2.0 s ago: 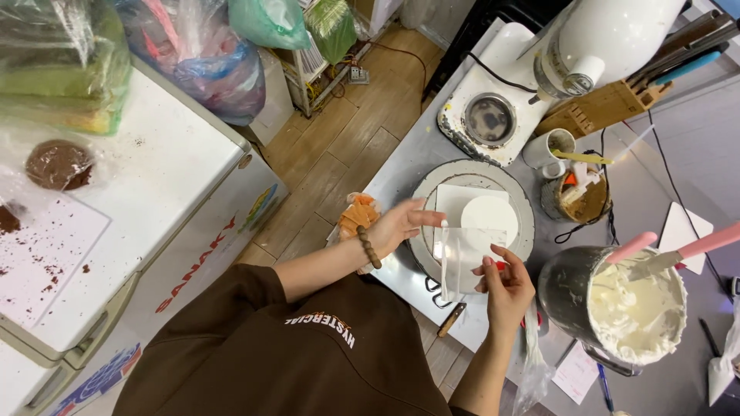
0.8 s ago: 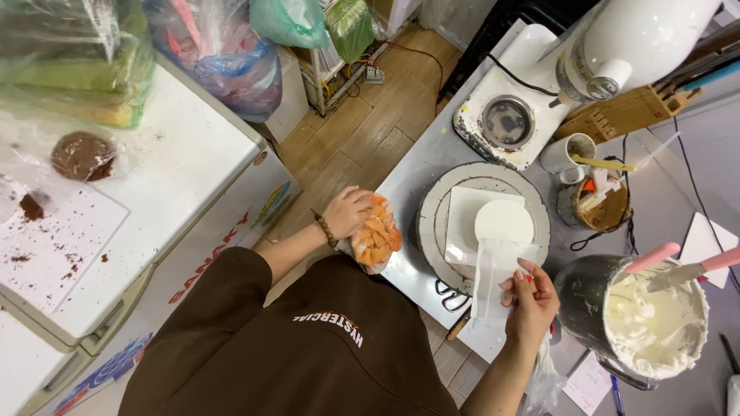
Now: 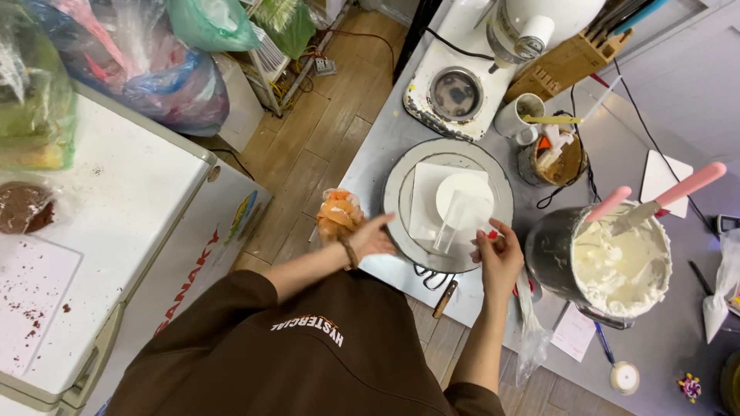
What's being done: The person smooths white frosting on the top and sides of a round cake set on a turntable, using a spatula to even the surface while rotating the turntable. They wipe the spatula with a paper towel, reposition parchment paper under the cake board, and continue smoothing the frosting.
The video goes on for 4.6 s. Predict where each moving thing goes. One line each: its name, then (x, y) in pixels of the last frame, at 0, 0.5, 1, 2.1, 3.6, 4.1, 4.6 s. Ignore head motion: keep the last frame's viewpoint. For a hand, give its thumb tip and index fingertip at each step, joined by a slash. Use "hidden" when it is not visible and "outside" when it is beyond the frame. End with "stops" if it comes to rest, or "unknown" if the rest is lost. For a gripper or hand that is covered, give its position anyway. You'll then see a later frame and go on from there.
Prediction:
clear plastic cake scraper: (465, 224) (474, 222) (478, 225) (479, 213) (508, 235) (492, 248) (497, 248)
round grey cake turntable: (447, 206) (449, 208) (445, 209) (440, 210) (461, 214) (462, 223) (466, 217)
round white frosted cake: (464, 201) (462, 204) (460, 205) (457, 205) (475, 206) stops
square white cake board: (449, 203) (449, 207) (444, 209) (443, 209) (463, 213) (464, 224) (468, 217)
left hand: (392, 211)/(388, 221) (346, 160)/(354, 150) (353, 170)/(365, 165) (367, 190)/(369, 194) (400, 246)/(401, 245) (391, 241)/(398, 239) (378, 234)/(397, 235)
right hand: (480, 234)/(490, 223) (488, 228)/(498, 217) (494, 229)/(505, 217) (499, 219)/(509, 206) (520, 247)/(527, 233) (504, 262)/(507, 250) (496, 269)/(500, 256)

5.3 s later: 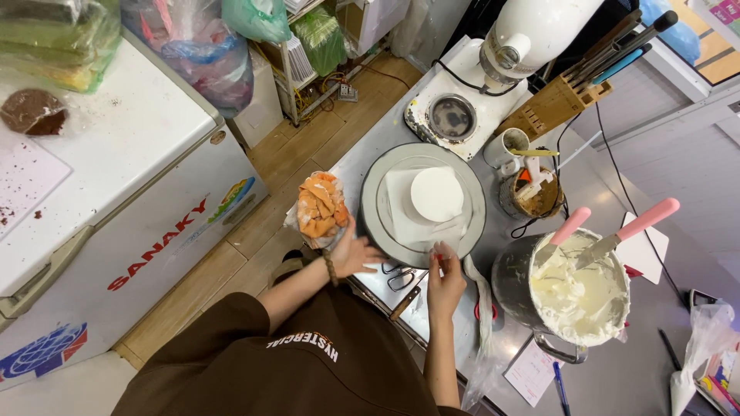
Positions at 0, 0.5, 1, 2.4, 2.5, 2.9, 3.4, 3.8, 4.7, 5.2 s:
clear plastic cake scraper: (439, 235) (440, 236) (441, 234) (437, 238) (437, 235) (436, 240) (467, 279) (452, 255) (342, 243) (339, 245)
square white cake board: (424, 203) (425, 204) (426, 204) (425, 204) (423, 201) (420, 203) (415, 202) (410, 210) stops
orange wiping cloth: (320, 206) (320, 206) (320, 206) (320, 206) (320, 206) (320, 206) (320, 206) (320, 206) (315, 224) (309, 225)
left hand: (342, 207)/(369, 222) (335, 194)/(359, 200) (339, 202)/(367, 214) (323, 185)/(359, 187) (329, 192)/(359, 199) (334, 201)/(368, 208) (344, 216)/(374, 228) (311, 233)/(302, 237) (330, 215)/(334, 210) (333, 232)/(334, 224)
right hand: (434, 255)/(441, 245) (433, 258)/(441, 247) (432, 257)/(440, 245) (432, 258)/(440, 246) (430, 257)/(438, 245) (427, 260)/(436, 248) (466, 284)/(467, 288) (452, 268)/(458, 259) (347, 233)/(348, 231) (351, 235)/(348, 232)

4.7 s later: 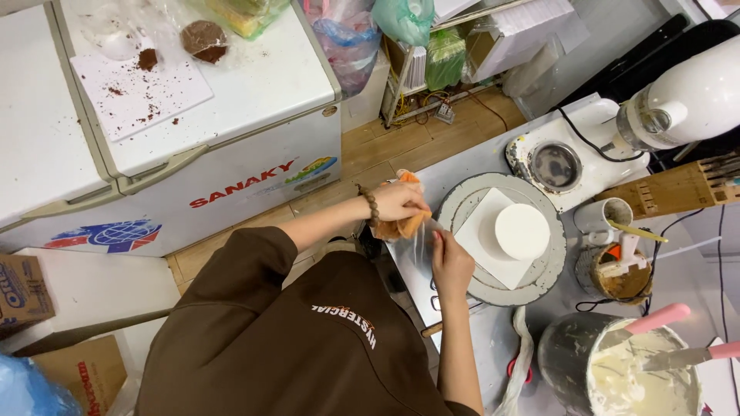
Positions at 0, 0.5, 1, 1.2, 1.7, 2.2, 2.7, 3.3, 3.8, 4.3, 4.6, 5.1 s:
clear plastic cake scraper: (428, 242) (425, 242) (430, 226) (449, 219) (586, 278) (536, 318) (566, 312) (535, 231) (532, 243) (548, 229) (534, 233) (534, 231)
orange wiping cloth: (401, 215) (401, 213) (403, 212) (402, 215) (403, 202) stops
left hand: (421, 212)/(424, 208) (420, 228)/(423, 222) (431, 206)/(434, 204) (433, 211)/(434, 210) (401, 234)/(408, 214) (444, 242)/(432, 214) (445, 245)/(428, 243) (443, 261)/(443, 269) (446, 262)/(450, 274) (436, 231)/(430, 234) (430, 221)/(427, 219) (427, 218)/(425, 232)
right hand: (437, 234)/(437, 233) (441, 237)/(438, 234) (456, 223)/(451, 217) (472, 214)/(466, 208) (620, 306)/(607, 291) (549, 332)/(560, 328) (568, 320)/(579, 312) (538, 237)/(532, 218) (526, 254)/(520, 231) (550, 241)/(544, 222) (536, 245)/(527, 224) (540, 241)/(531, 222)

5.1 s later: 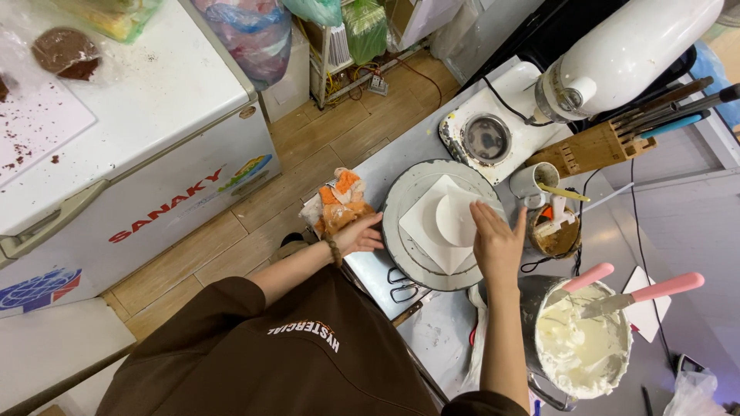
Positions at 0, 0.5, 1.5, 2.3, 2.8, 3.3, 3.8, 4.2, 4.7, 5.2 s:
clear plastic cake scraper: (478, 215) (479, 233) (472, 214) (474, 228) (474, 220) (509, 243) (476, 230) (482, 225) stops
square white cake board: (446, 224) (443, 222) (444, 221) (442, 217) (446, 217) (445, 209) (451, 212) stops
left hand: (376, 214)/(378, 224) (369, 208)/(368, 212) (369, 201)/(374, 212) (367, 209)/(371, 217) (375, 213)/(375, 221) (397, 236)/(395, 250) (373, 169)/(375, 182) (384, 183)/(381, 189) (379, 183)/(378, 193) (375, 185)/(373, 199)
right hand: (484, 224)/(474, 207) (486, 246)/(471, 227) (481, 227)/(466, 208) (488, 243)/(468, 224) (486, 232)/(469, 214) (520, 246)/(534, 241) (490, 232)/(503, 232) (495, 229)/(509, 229) (494, 224)/(508, 225) (496, 223)/(511, 223)

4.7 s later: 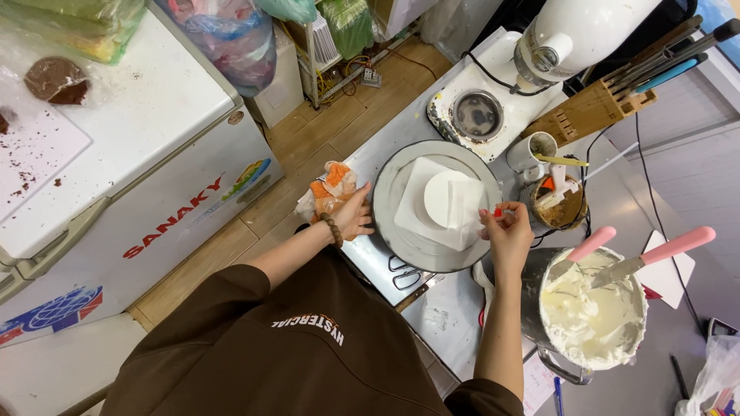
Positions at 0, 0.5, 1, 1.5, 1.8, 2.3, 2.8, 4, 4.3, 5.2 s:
clear plastic cake scraper: (469, 210) (472, 210) (487, 215) (456, 206) (453, 203) (529, 219) (477, 224) (457, 234) stops
left hand: (366, 182)/(370, 193) (363, 184)/(366, 199) (361, 186)/(370, 199) (368, 194)/(373, 204) (364, 190)/(369, 200) (360, 183)/(362, 193) (375, 215)/(371, 223) (357, 196)/(371, 206) (353, 189)/(367, 195) (358, 197)/(387, 213)
right hand: (483, 211)/(498, 210) (485, 209)/(501, 208) (491, 211)/(505, 208) (479, 205)/(491, 202) (469, 202)/(481, 199) (524, 231)/(539, 225) (478, 244)/(483, 236) (448, 256)/(456, 246) stops

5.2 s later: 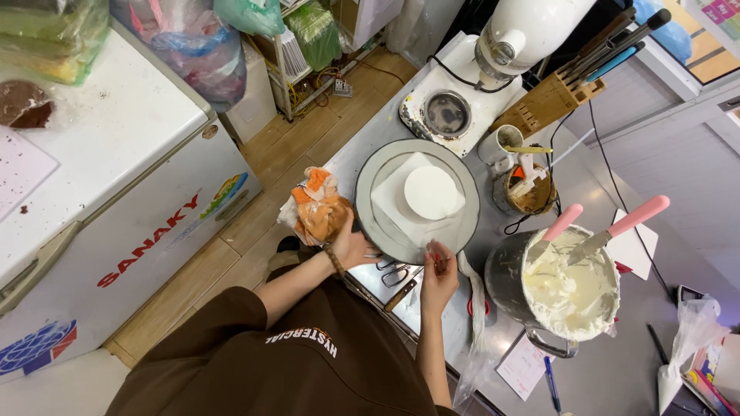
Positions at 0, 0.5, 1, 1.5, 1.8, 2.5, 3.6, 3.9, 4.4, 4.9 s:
clear plastic cake scraper: (436, 233) (434, 232) (437, 233) (436, 231) (436, 232) (438, 231) (440, 232) (441, 232) (441, 230) (464, 252)
left hand: (339, 201)/(369, 216) (332, 194)/(360, 208) (328, 194)/(354, 201) (337, 203)/(365, 217) (340, 204)/(363, 217) (333, 203)/(359, 211) (325, 204)/(360, 208) (328, 204)/(358, 209) (327, 193)/(356, 200) (339, 201)/(366, 212)
right hand: (429, 254)/(436, 244) (428, 254)/(436, 244) (427, 256)/(434, 246) (427, 254)/(434, 243) (427, 254)/(435, 243) (429, 254)/(436, 244) (432, 252)/(439, 242) (432, 251)/(439, 241) (432, 251)/(440, 241) (448, 270)/(456, 262)

